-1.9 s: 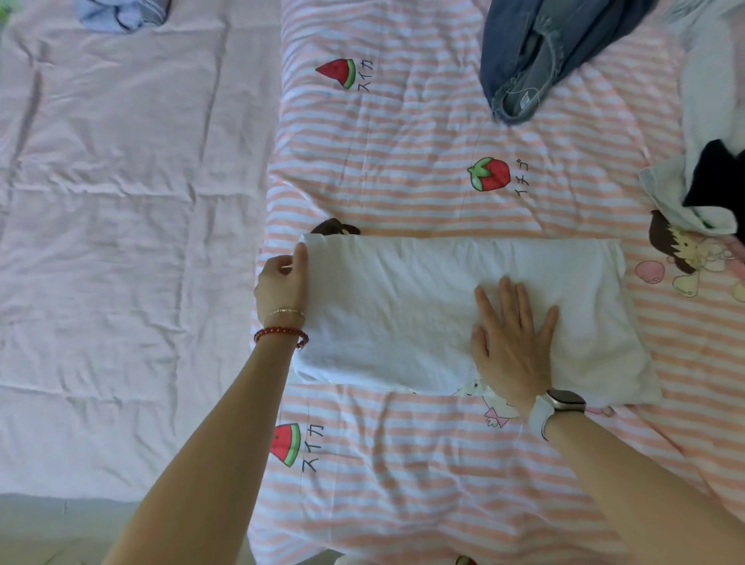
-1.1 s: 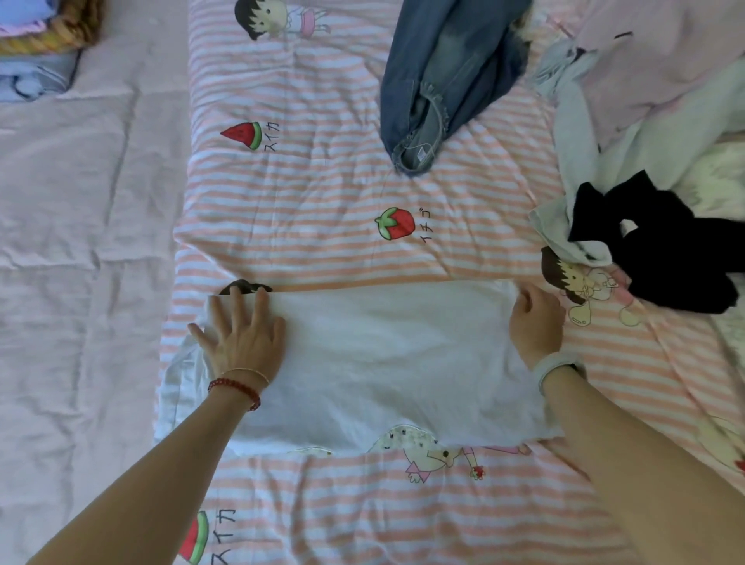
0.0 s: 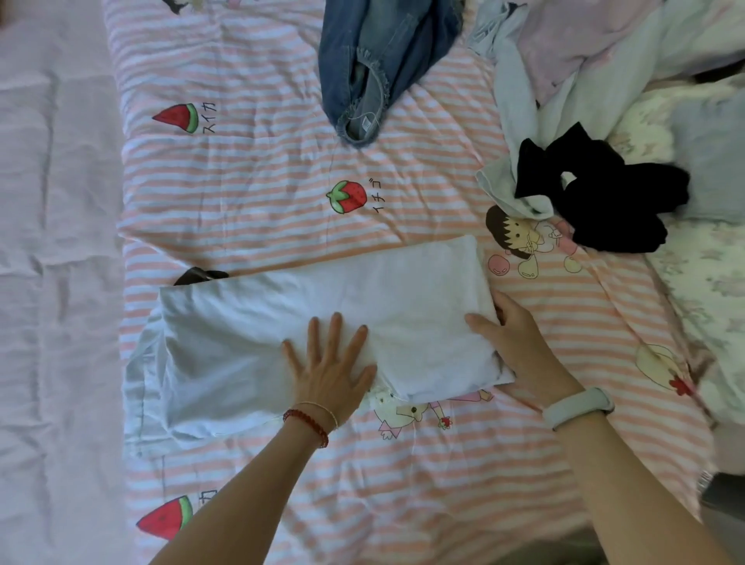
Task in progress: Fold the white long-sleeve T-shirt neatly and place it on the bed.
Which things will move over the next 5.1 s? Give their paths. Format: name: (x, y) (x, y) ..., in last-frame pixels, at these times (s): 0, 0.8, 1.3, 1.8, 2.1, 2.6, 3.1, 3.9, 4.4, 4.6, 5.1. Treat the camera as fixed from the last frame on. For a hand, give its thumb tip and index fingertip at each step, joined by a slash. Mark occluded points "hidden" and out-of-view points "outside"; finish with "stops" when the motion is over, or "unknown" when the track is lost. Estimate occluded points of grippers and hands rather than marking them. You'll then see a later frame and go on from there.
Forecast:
white long-sleeve T-shirt: (326, 340) (212, 366) (219, 365) (236, 361) (234, 365) (240, 367) (285, 352) outside outside hidden hidden
left hand: (369, 364)/(360, 324) (158, 360)/(157, 390) (192, 335)/(191, 301) (200, 345)/(167, 307) (288, 313)/(291, 275) (234, 285)/(236, 290) (224, 326)/(222, 313) outside unknown
right hand: (463, 314)/(462, 292) (279, 345)/(277, 314) (236, 335)/(238, 299) (300, 338)/(304, 303) (290, 400)/(300, 359) (312, 360)/(320, 351) (334, 322)/(335, 331) outside outside unknown

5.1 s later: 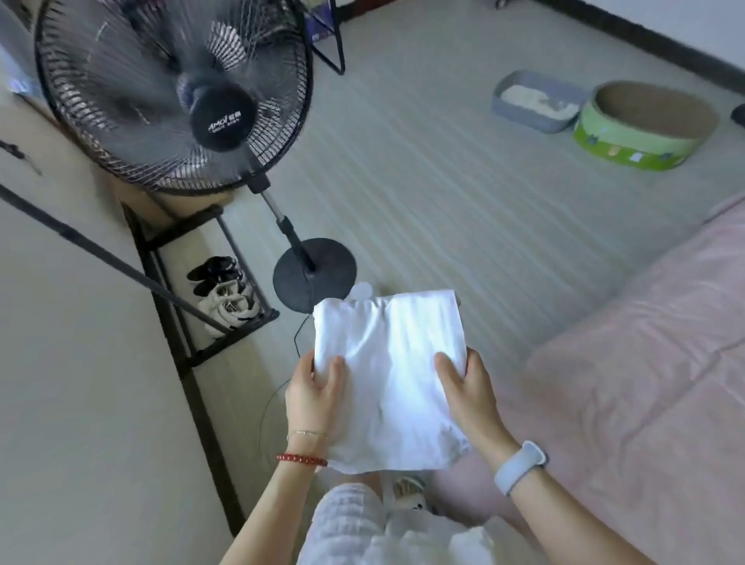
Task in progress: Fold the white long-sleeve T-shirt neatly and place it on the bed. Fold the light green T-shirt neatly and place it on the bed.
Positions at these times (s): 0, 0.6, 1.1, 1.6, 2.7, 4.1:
white long-sleeve T-shirt: (390, 382) (534, 210) outside outside outside hidden
left hand: (334, 357)/(329, 375) (496, 200)/(494, 201) (732, 132)/(724, 135) outside outside (716, 325)/(724, 358)
right hand: (436, 355)/(446, 366) (567, 252)/(568, 253) outside outside outside (597, 299)/(594, 319)

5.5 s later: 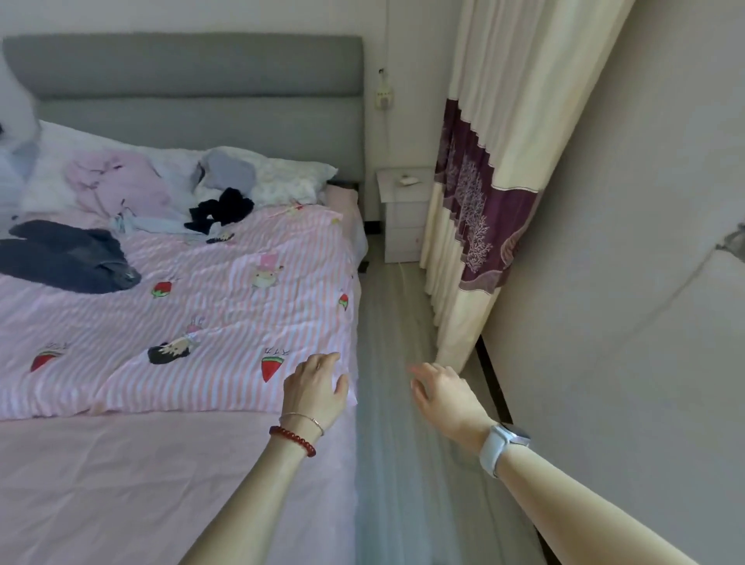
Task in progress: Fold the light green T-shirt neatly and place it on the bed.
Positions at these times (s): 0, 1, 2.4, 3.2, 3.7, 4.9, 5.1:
light green T-shirt with pink paw prints: (172, 204) (172, 204) (187, 181) (227, 269) (227, 270) (233, 181) (224, 116)
left hand: (341, 370)/(337, 349) (255, 186)/(245, 184) (202, 200)/(203, 197) (251, 267)/(238, 274) (234, 264)/(231, 265) (195, 170)/(183, 171) (171, 113)/(149, 105)
right hand: (416, 376)/(411, 367) (297, 176)/(291, 177) (215, 211)/(194, 205) (256, 243)/(247, 243) (255, 233)/(256, 237) (188, 121)/(181, 126) (173, 40)/(162, 43)

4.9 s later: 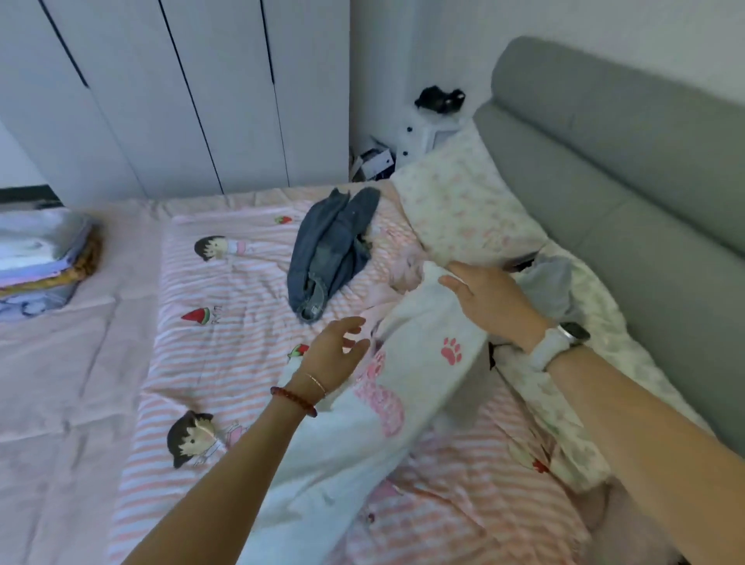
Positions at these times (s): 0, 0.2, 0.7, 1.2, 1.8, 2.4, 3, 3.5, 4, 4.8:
light green T-shirt with pink paw prints: (372, 419) (366, 406) hidden outside hidden (190, 423) (216, 454) (262, 467) (271, 466) (242, 490)
left hand: (366, 339)/(363, 319) (364, 271)/(359, 232) (418, 313)/(378, 305) outside/(186, 563) unknown
right hand: (440, 272)/(435, 265) (471, 167)/(464, 154) unknown

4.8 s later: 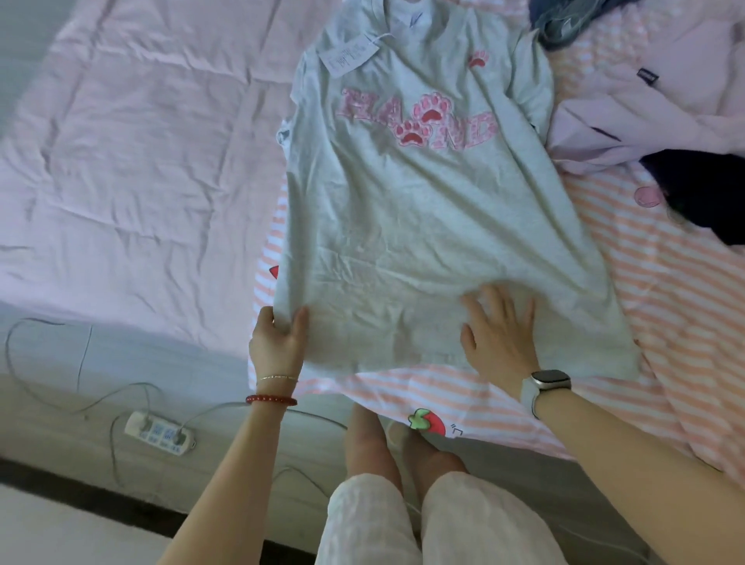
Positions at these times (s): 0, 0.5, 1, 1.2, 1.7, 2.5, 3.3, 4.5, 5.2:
light green T-shirt with pink paw prints: (425, 204) (425, 213) (421, 204) (423, 203) (414, 203) (413, 164) (438, 146) (424, 145) (419, 158)
left hand: (304, 309)/(290, 328) (272, 326)/(266, 334) (347, 345)/(344, 301) (361, 370)/(359, 335) (397, 181)/(395, 163) (471, 102)/(460, 75) (534, 114)/(529, 75) (472, 75)/(476, 71) (477, 75)/(469, 87)
right hand: (467, 324)/(465, 299) (495, 352)/(458, 324) (474, 360)/(462, 334) (493, 384)/(485, 352) (507, 191)/(504, 177) (574, 50)/(572, 56) (631, 45)/(630, 42) (561, 90)/(544, 77) (522, 137)/(518, 141)

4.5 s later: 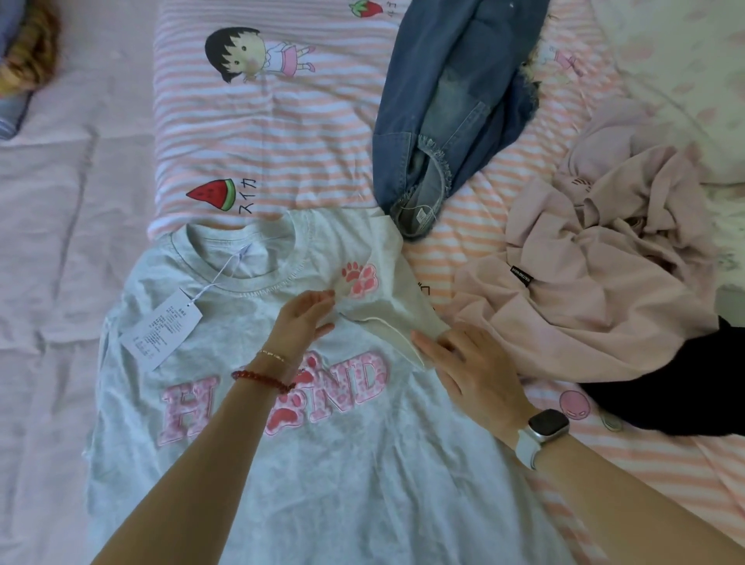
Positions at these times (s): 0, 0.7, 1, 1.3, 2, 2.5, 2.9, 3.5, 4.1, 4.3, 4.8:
light green T-shirt with pink paw prints: (291, 448) (292, 448) (300, 451) (301, 449) (325, 459) (278, 499) (268, 507) (276, 501) (275, 503) (260, 513) (235, 525)
left hand: (333, 305)/(335, 304) (339, 300)/(334, 310) (350, 263)/(339, 275) (352, 291)/(326, 273) (99, 511)/(94, 502) (58, 424)/(61, 422) (80, 467)/(89, 490) (37, 436)/(83, 447) outside/(53, 446) (14, 435)/(43, 445) (136, 459)/(148, 431)
right hand: (439, 342)/(415, 325) (414, 396)/(411, 382) (389, 390)/(382, 358) (387, 411)/(381, 374) (236, 495)/(232, 440) (178, 499)/(188, 448) (167, 496)/(183, 446) (171, 496)/(180, 450) (178, 493)/(186, 447) (177, 495)/(186, 449) (215, 452)/(194, 450)

